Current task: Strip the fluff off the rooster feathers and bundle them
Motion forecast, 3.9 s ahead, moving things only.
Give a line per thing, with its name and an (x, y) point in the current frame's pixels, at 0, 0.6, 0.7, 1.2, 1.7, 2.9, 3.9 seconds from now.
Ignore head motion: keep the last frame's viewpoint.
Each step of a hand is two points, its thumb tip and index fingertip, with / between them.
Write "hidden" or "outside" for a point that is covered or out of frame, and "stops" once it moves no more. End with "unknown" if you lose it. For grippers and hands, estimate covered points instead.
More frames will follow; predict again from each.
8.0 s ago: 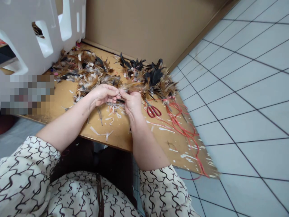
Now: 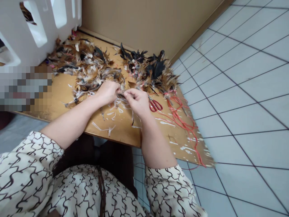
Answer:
bunch of brown rooster feathers: (124, 95) (135, 85) (131, 86) (132, 103) (126, 90) (132, 84) (133, 84)
thin pale pink string: (123, 100) (126, 100) (122, 99) (127, 97) (122, 98) (125, 97) (131, 103)
left hand: (114, 93)/(117, 95) (125, 90)/(123, 92) (122, 90)/(121, 92) (124, 101)/(122, 102) (119, 92)/(120, 92) (124, 91)/(123, 90) (126, 91)/(125, 91)
right hand: (124, 93)/(122, 97) (123, 92)/(124, 97) (121, 94)/(122, 100) (127, 93)/(130, 96) (122, 93)/(123, 98) (124, 89)/(122, 95) (128, 88)/(129, 92)

